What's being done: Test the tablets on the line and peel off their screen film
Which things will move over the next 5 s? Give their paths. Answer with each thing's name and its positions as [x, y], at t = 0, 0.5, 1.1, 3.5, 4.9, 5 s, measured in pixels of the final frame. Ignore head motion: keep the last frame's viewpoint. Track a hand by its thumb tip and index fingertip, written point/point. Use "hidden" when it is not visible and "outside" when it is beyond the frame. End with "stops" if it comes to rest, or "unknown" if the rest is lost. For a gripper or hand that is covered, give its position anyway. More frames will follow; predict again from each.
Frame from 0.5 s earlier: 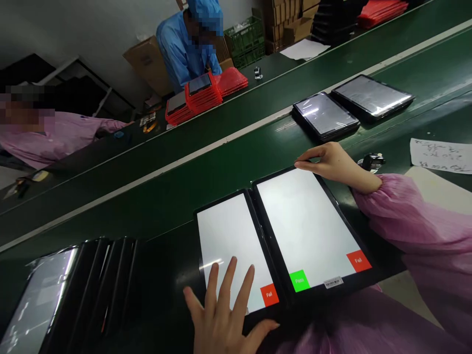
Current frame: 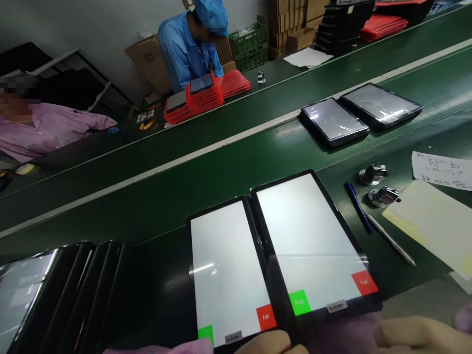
clear screen film with label: [311, 243] [286, 182] [270, 145] [328, 227] stops
clear screen film with label: [230, 273] [230, 273] [230, 273] [230, 273] [212, 189] [212, 188]
left hand: outside [243, 220]/[252, 222] [237, 199]/[234, 202] [193, 226]/[204, 209] outside/[187, 276] [192, 345]/[187, 272]

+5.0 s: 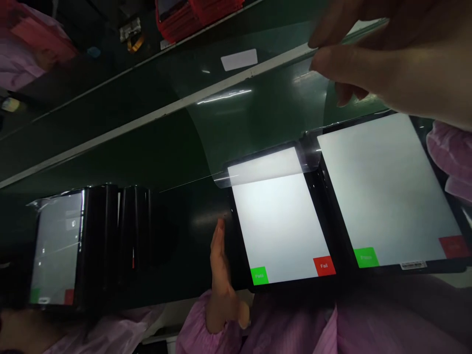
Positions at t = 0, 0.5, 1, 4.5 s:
clear screen film with label: [252, 118] [257, 171] [284, 204] [303, 262]
left hand: [236, 304]/[215, 228] [232, 311]/[213, 239] outside/[224, 265] [211, 153]/[237, 167]
right hand: [373, 51]/[329, 99] [318, 149]/[310, 141] [442, 202]/[398, 201] [424, 120]/[388, 83]

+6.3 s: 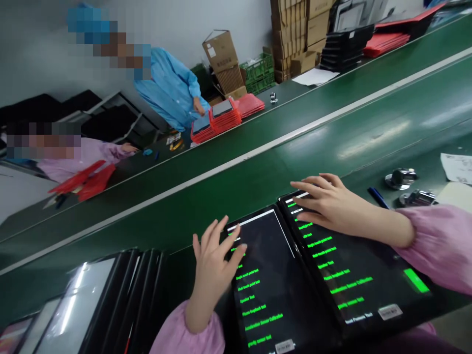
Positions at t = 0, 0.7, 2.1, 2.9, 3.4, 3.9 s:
black tablet: [269, 285] [269, 285] [269, 285] [269, 285] [269, 283] [239, 183]
black tablet: [350, 258] [350, 258] [350, 258] [350, 258] [309, 194] [288, 162]
clear screen film with label: [350, 258] [350, 258] [350, 258] [350, 258] [309, 194] [288, 162]
clear screen film with label: [269, 285] [269, 285] [269, 285] [269, 285] [269, 283] [239, 183]
left hand: [238, 243]/[241, 231] [238, 245]/[240, 234] [273, 249]/[263, 223] [223, 286]/[222, 264] [221, 281]/[221, 274] [225, 178]/[228, 182]
right hand: [297, 215]/[297, 205] [305, 209]/[298, 206] [342, 189]/[328, 166] [383, 227]/[363, 214] unknown

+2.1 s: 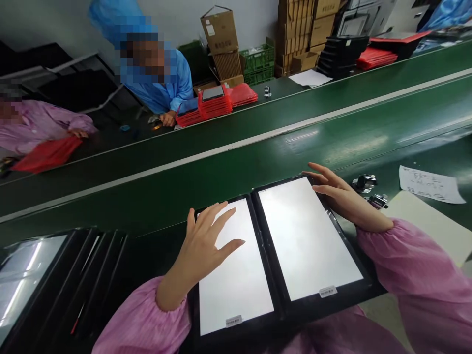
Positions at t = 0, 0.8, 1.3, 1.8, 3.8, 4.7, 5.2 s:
black tablet: [232, 265] [232, 265] [225, 266] [216, 171] [272, 166] stops
black tablet: [308, 236] [308, 236] [281, 184] [267, 156] [321, 154] stops
clear screen film with label: [308, 236] [308, 236] [281, 184] [267, 156] [321, 154] stops
clear screen film with label: [232, 265] [232, 265] [225, 266] [216, 171] [272, 166] stops
clear screen film with label: hidden hidden hidden [299, 239] [299, 239] [275, 186] [272, 182]
left hand: [239, 237]/[234, 212] [181, 269]/[188, 250] [181, 264]/[184, 259] [204, 165]/[207, 170] unknown
right hand: [310, 186]/[303, 164] [338, 223]/[326, 212] unknown

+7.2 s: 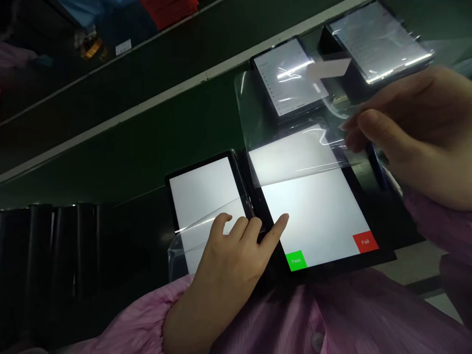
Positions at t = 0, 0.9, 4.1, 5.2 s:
clear screen film with label: [295, 126] [296, 118] [313, 194] [313, 194]
clear screen film with label: [206, 231] [204, 263] [215, 218] [174, 149]
left hand: [244, 237]/[280, 217] [197, 315]/[246, 292] [177, 186]/[183, 172] [117, 176]/[111, 171]
right hand: [343, 117]/[365, 125] [340, 112]/[358, 107] [238, 296]/[244, 285] [269, 159]/[272, 135]

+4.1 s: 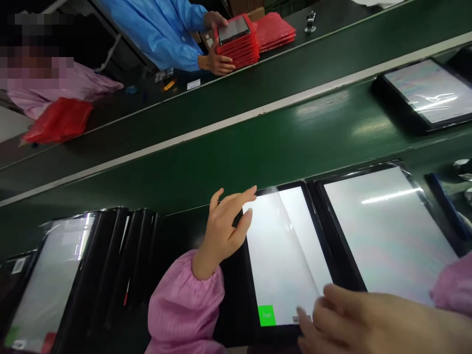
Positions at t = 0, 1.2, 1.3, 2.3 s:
clear screen film with label: [284, 251] [275, 175] [274, 180] [305, 242]
left hand: [249, 210]/[257, 196] [229, 199]/[224, 193] [231, 211]/[226, 204] [355, 275]/[408, 292]
right hand: outside/[325, 352] [360, 196]/[346, 168] [362, 191]/[344, 171] [454, 170]/[453, 175]

